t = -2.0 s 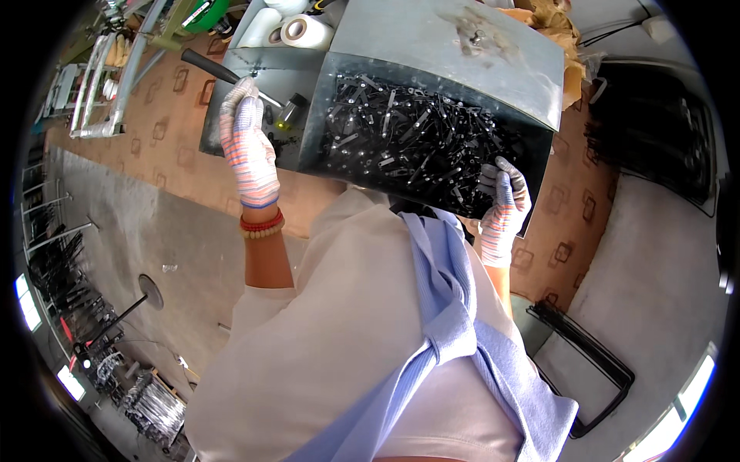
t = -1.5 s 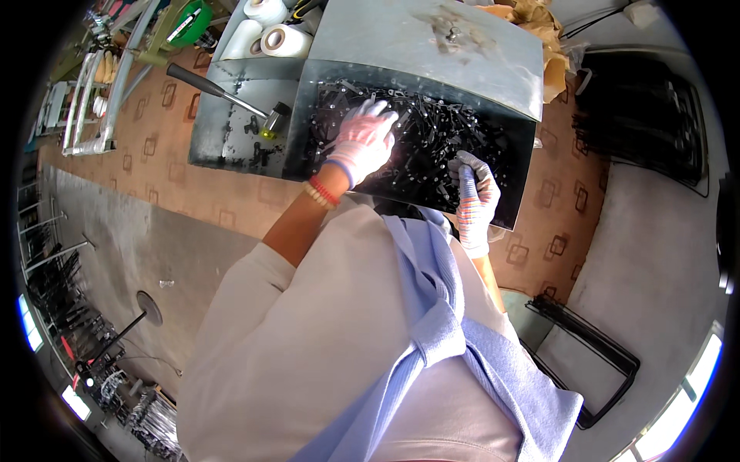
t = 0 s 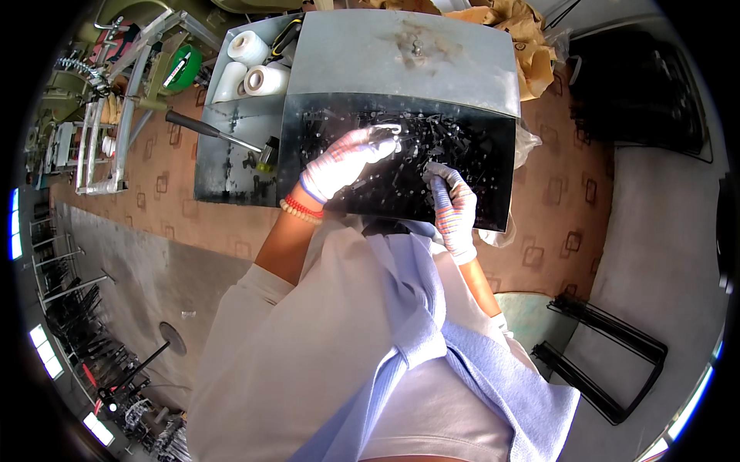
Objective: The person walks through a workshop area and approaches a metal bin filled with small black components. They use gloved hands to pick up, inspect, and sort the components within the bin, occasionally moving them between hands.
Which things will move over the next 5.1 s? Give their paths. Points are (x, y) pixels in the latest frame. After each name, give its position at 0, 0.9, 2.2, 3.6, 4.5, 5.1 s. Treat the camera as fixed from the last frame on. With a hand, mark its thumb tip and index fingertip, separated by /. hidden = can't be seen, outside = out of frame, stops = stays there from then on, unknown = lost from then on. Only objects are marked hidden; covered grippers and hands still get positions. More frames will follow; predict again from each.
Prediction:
bunch of small black metal brackets: hidden hidden hidden (383, 150) (367, 152) (405, 185)
left hand: (385, 144)/(400, 133) (238, 158)/(229, 155) (337, 188)/(338, 177) (366, 168)/(378, 161) (375, 154)/(378, 146) (401, 164)/(410, 164)
right hand: (435, 181)/(429, 169) (436, 179)/(433, 166) (445, 177)/(443, 161) (448, 153)/(455, 138) (470, 152)/(467, 153) (436, 145)/(420, 148)

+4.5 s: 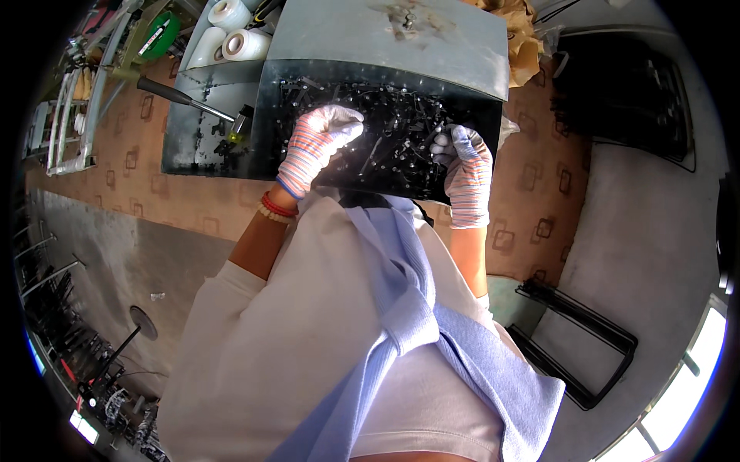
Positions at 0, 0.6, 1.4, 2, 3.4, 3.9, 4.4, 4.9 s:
bunch of small black metal brackets: (347, 122) (387, 158) (381, 166) (383, 174) (348, 124) (367, 147) stops
left hand: (356, 125)/(359, 116) (384, 136)/(394, 137) (389, 138)/(403, 163) (392, 143)/(410, 167) (326, 97)/(360, 98) (366, 121)/(391, 123) (373, 132)/(385, 125) (373, 131)/(389, 123)
right hand: (457, 129)/(454, 130) (424, 118)/(406, 121) (421, 113)/(404, 122) (411, 127)/(403, 141) (433, 129)/(425, 119) (476, 109)/(473, 107) (430, 124)/(441, 116) (410, 145)/(424, 134)

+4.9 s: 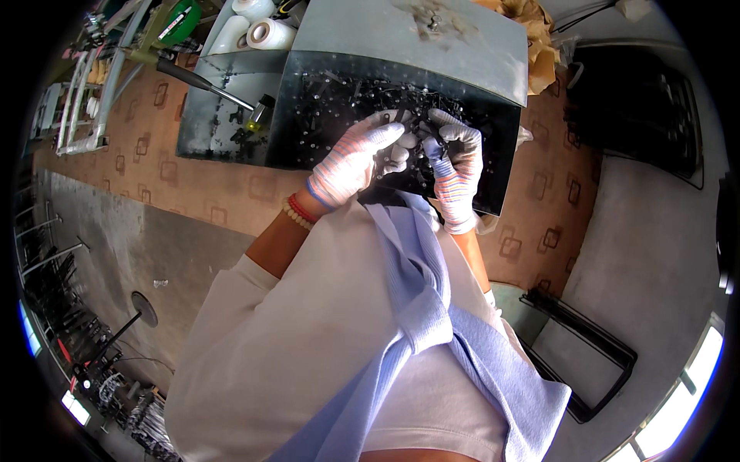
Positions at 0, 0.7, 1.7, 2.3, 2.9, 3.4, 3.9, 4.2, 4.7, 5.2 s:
bunch of small black metal brackets: (388, 141) (399, 134) (397, 133) (404, 130) (397, 131) (367, 104) (392, 129) (371, 128) (371, 119) (378, 113)
left hand: (396, 126)/(411, 121) (397, 133)/(406, 123) (390, 118)/(398, 114) (399, 127)/(407, 126) (394, 132)/(399, 143) (368, 113)/(376, 114) (390, 142)/(394, 138) (377, 119)/(390, 123) (375, 111)/(390, 114) (357, 83)/(384, 91)
right hand: (430, 143)/(445, 133) (416, 152)/(421, 142) (423, 134)/(428, 121) (421, 130)/(417, 128) (415, 141)/(413, 133) (441, 131)/(436, 122) (413, 131)/(416, 124) (431, 126)/(434, 119) (411, 133)/(409, 118) (416, 133)/(391, 136)

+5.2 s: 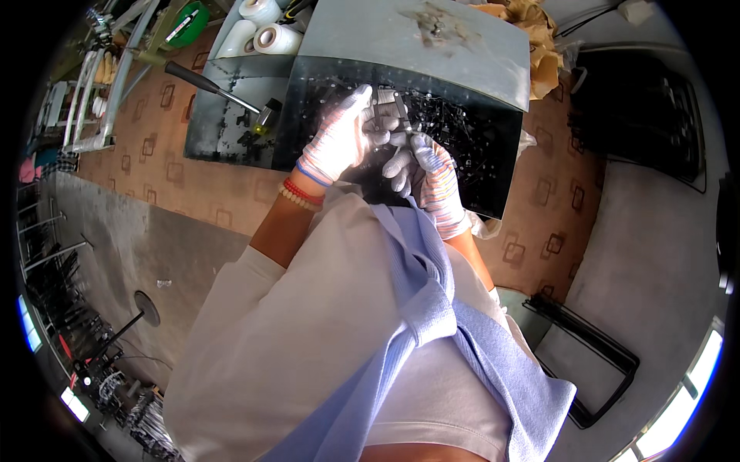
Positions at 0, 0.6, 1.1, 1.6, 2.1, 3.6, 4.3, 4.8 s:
bunch of small black metal brackets: (384, 118) (392, 136) (371, 128) (380, 136) (381, 134) (386, 140) stops
left hand: (364, 88)/(390, 97) (381, 113)/(409, 119) (367, 114)/(382, 110) (374, 118)/(391, 120) (385, 126)/(400, 125) (383, 111)/(403, 123) (385, 122)/(404, 117) (383, 122)/(401, 117)
right hand: (421, 138)/(396, 141) (410, 138)/(406, 147) (465, 141)/(467, 132) (452, 152)/(451, 147) (479, 153)/(482, 145) (457, 124)/(454, 114) (430, 150)/(427, 131) (427, 146)/(427, 131)

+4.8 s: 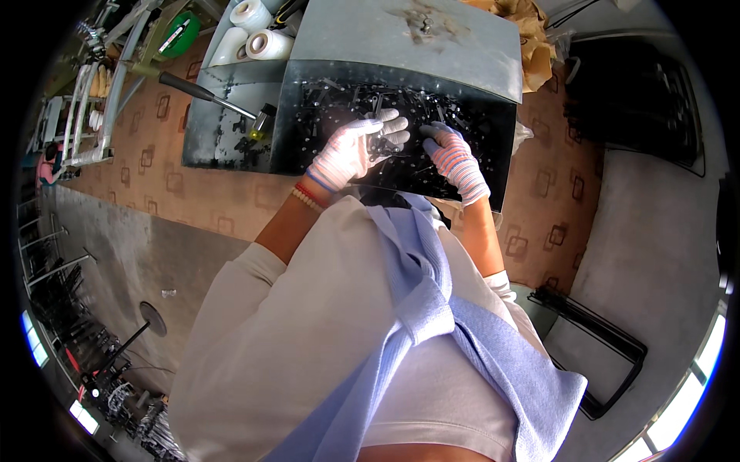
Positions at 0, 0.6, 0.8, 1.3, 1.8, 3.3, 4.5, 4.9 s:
flat black metal strip: hidden (433, 107) (426, 100) (426, 129) (423, 145) hidden hidden hidden
left hand: (376, 121)/(394, 115) (373, 119)/(390, 112) (382, 122)/(398, 117) (389, 130)/(407, 127) (378, 117)/(396, 120) (385, 126)/(407, 121) stops
right hand: (422, 143)/(422, 129) (447, 134)/(422, 123) (446, 136)/(425, 123) (418, 134)/(421, 118) (422, 136)/(411, 132) (395, 150)/(396, 162) (442, 135)/(436, 121) (416, 142)/(405, 131)

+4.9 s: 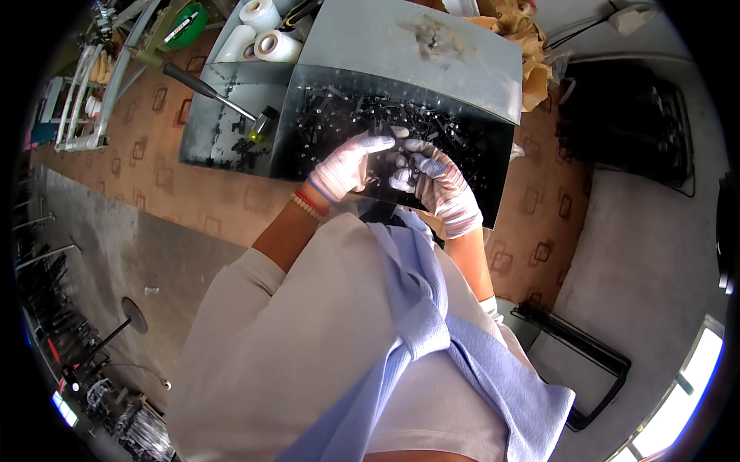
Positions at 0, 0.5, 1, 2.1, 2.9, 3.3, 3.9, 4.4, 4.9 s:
left hand: (388, 136)/(407, 134) (375, 129)/(387, 130) unknown
right hand: (418, 156)/(408, 145) (451, 140)/(445, 134) (407, 131)/(411, 121) (399, 159)/(394, 152) (401, 130)/(399, 116) (395, 127)/(391, 120) (404, 120)/(406, 109) (392, 158)/(391, 143) (406, 156)/(397, 158)

